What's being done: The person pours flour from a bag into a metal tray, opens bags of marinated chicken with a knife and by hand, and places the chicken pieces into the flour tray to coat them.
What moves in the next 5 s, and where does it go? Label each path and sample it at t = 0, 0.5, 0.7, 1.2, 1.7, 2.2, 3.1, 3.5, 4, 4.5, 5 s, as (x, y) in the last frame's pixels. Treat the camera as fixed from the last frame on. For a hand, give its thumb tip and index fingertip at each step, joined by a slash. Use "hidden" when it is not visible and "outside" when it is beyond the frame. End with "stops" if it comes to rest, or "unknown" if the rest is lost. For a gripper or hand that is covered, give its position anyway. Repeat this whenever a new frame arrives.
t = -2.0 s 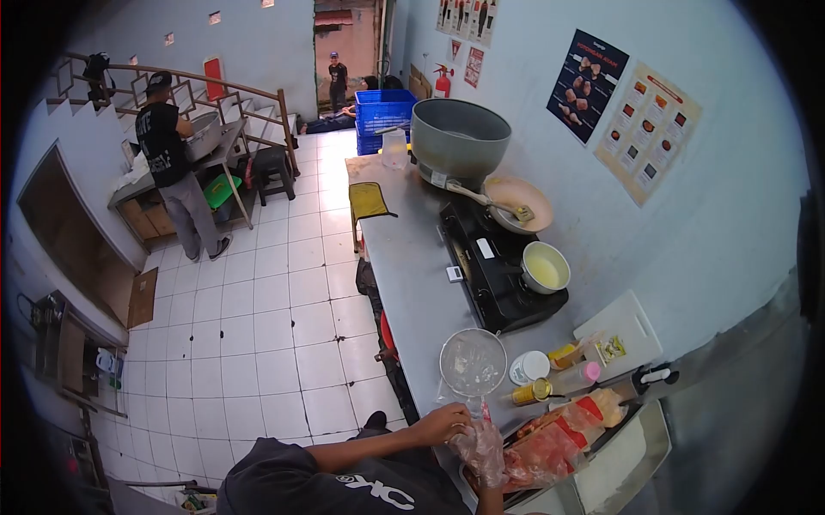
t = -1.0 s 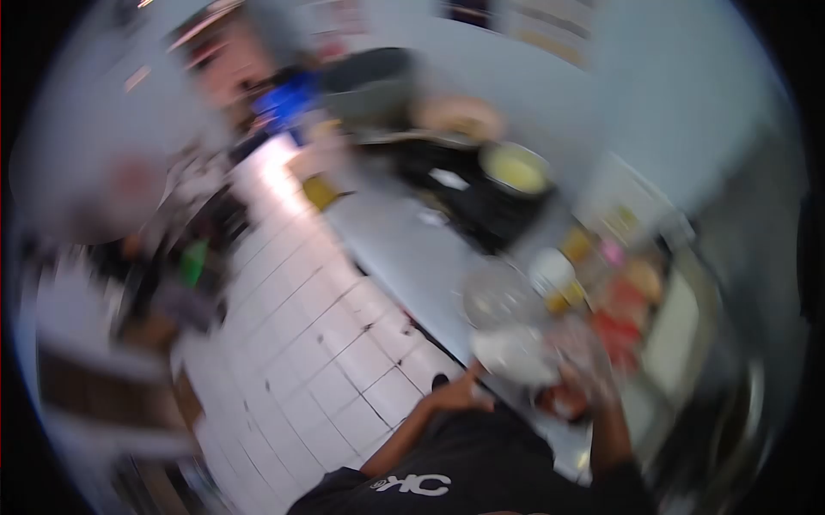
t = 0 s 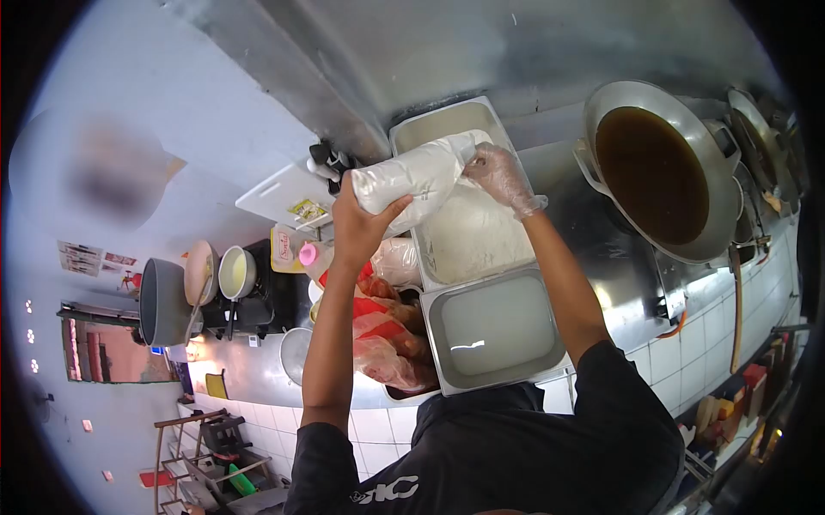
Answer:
clear plastic bag of flour: (412, 180) (420, 147) (416, 141) (433, 141) (454, 190) (457, 219) (430, 143) (422, 121) (422, 136) (416, 165) (382, 199)
left hand: (408, 202)/(374, 183) (418, 146)/(387, 126) (419, 138)/(386, 119) (436, 144)/(405, 114) (460, 199)/(432, 172) (458, 221)/(429, 196) (420, 149)/(400, 124) (403, 127)/(391, 104) (397, 149)/(386, 122) (388, 178)/(370, 159) (400, 217)/(390, 217)
right hand: (457, 174)/(467, 167) (454, 153)/(459, 149) (450, 147)/(451, 143) (465, 143)/(464, 139) (489, 181)/(491, 178) (493, 212)/(494, 208) (468, 152)/(475, 150) (462, 126)/(471, 129) (467, 130)/(468, 125) (465, 144)/(471, 142) (381, 125)/(383, 124)

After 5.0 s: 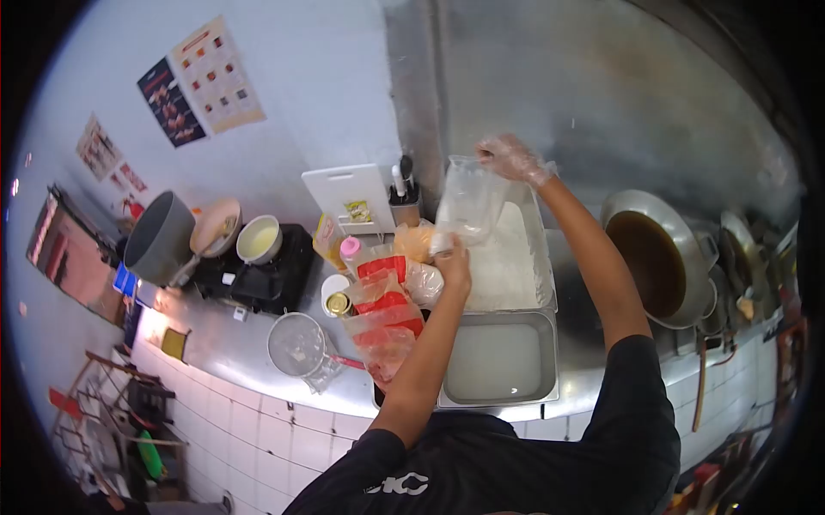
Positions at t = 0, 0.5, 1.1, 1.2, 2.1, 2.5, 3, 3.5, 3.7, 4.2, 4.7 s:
clear plastic bag of flour: (467, 209) (483, 201) (356, 132) (338, 129) hidden hidden hidden (417, 303) (417, 303) hidden hidden
left hand: (457, 236)/(441, 237) (364, 437)/(378, 425) (348, 460)/(351, 444) (338, 455)/(342, 438) unknown
right hand: (489, 158)/(491, 157) (511, 156)/(510, 156) (373, 52)/(381, 55) (351, 58)/(360, 65) unknown

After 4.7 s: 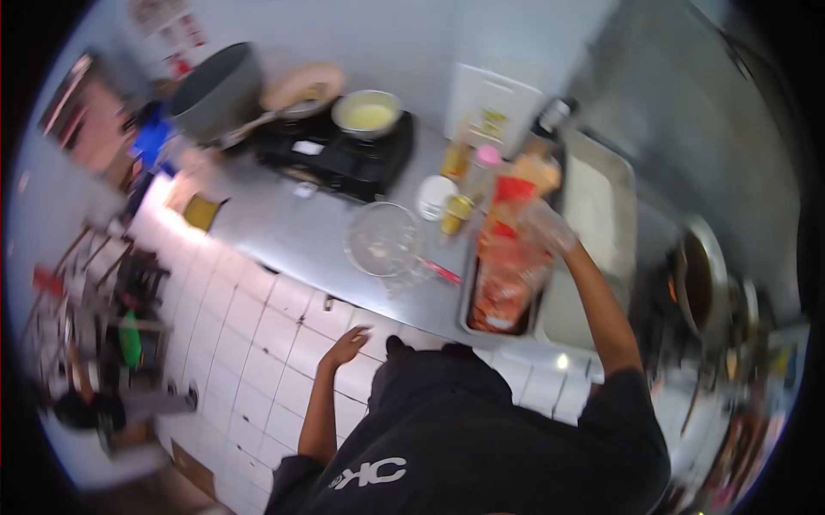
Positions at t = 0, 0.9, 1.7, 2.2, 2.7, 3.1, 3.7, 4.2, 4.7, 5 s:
red and clear bag of marinated chicken: (508, 219) (511, 223) (510, 223) (526, 209) (517, 219) (510, 216) stops
left hand: (369, 337)/(370, 327) (505, 223)/(502, 211) (392, 372)/(400, 369) (389, 368)/(389, 361) (369, 392)/(369, 387) (384, 403)/(385, 400) (371, 406)/(373, 401) (390, 413)/(393, 412) (381, 407)/(384, 404) (378, 403)/(381, 400)
right hand: (519, 231)/(516, 220) (529, 235)/(529, 228) (432, 305)/(418, 297) (546, 192)/(542, 188) (515, 218)/(514, 215) (504, 231)/(503, 220) (506, 232)/(505, 226) (518, 233)/(517, 228) (513, 226)/(514, 215) (508, 235)/(514, 225)

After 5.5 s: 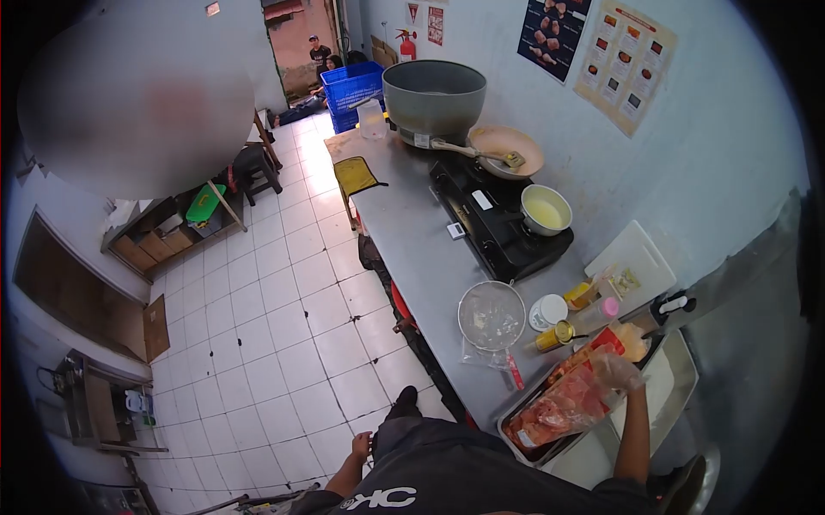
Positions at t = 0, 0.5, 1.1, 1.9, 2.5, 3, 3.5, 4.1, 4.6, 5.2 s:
handful of marinated chicken pieces: hidden (648, 376) (658, 406) (641, 411) stops
left hand: (369, 431)/(372, 431) (379, 420)/(381, 417) (399, 409)/(400, 407) (399, 415)/(400, 415) (382, 432)/(384, 430) (371, 426)/(374, 426) (374, 424)/(376, 425) (374, 424)/(378, 425) (372, 424)/(377, 424) (377, 432)/(380, 432)
right hand: (596, 372)/(598, 368) (656, 380)/(666, 372) (665, 407)/(674, 398) (608, 373)/(609, 364) (583, 370)/(583, 363) (577, 385)/(574, 381) (575, 386)/(571, 383) (580, 382)/(576, 379) (576, 379)/(572, 373) (591, 381)/(589, 370)

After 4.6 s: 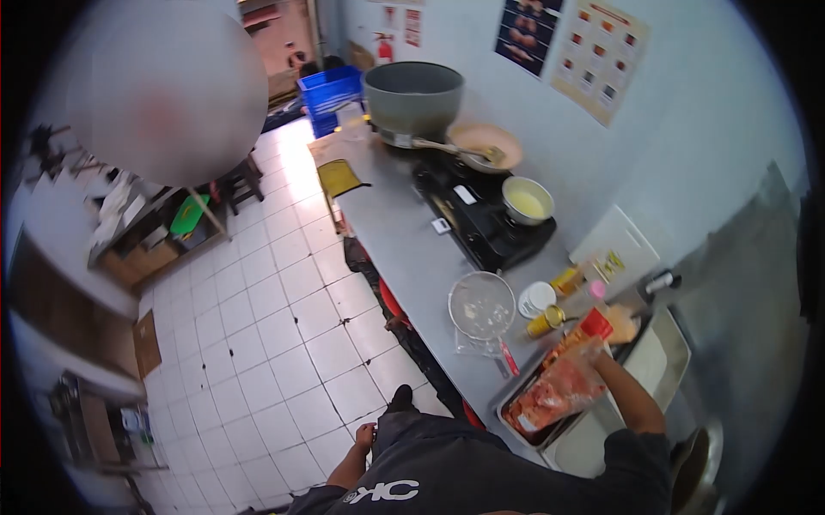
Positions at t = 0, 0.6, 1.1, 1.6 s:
handful of marinated chicken pieces: hidden hidden (612, 357) (674, 382)
left hand: (372, 422)/(377, 422) (377, 430)/(380, 430) (379, 424)/(382, 423) (392, 419)/(394, 421)
right hand: (570, 361)/(566, 355) (585, 362)/(581, 351) (612, 366)/(617, 351) (678, 380)/(677, 374)

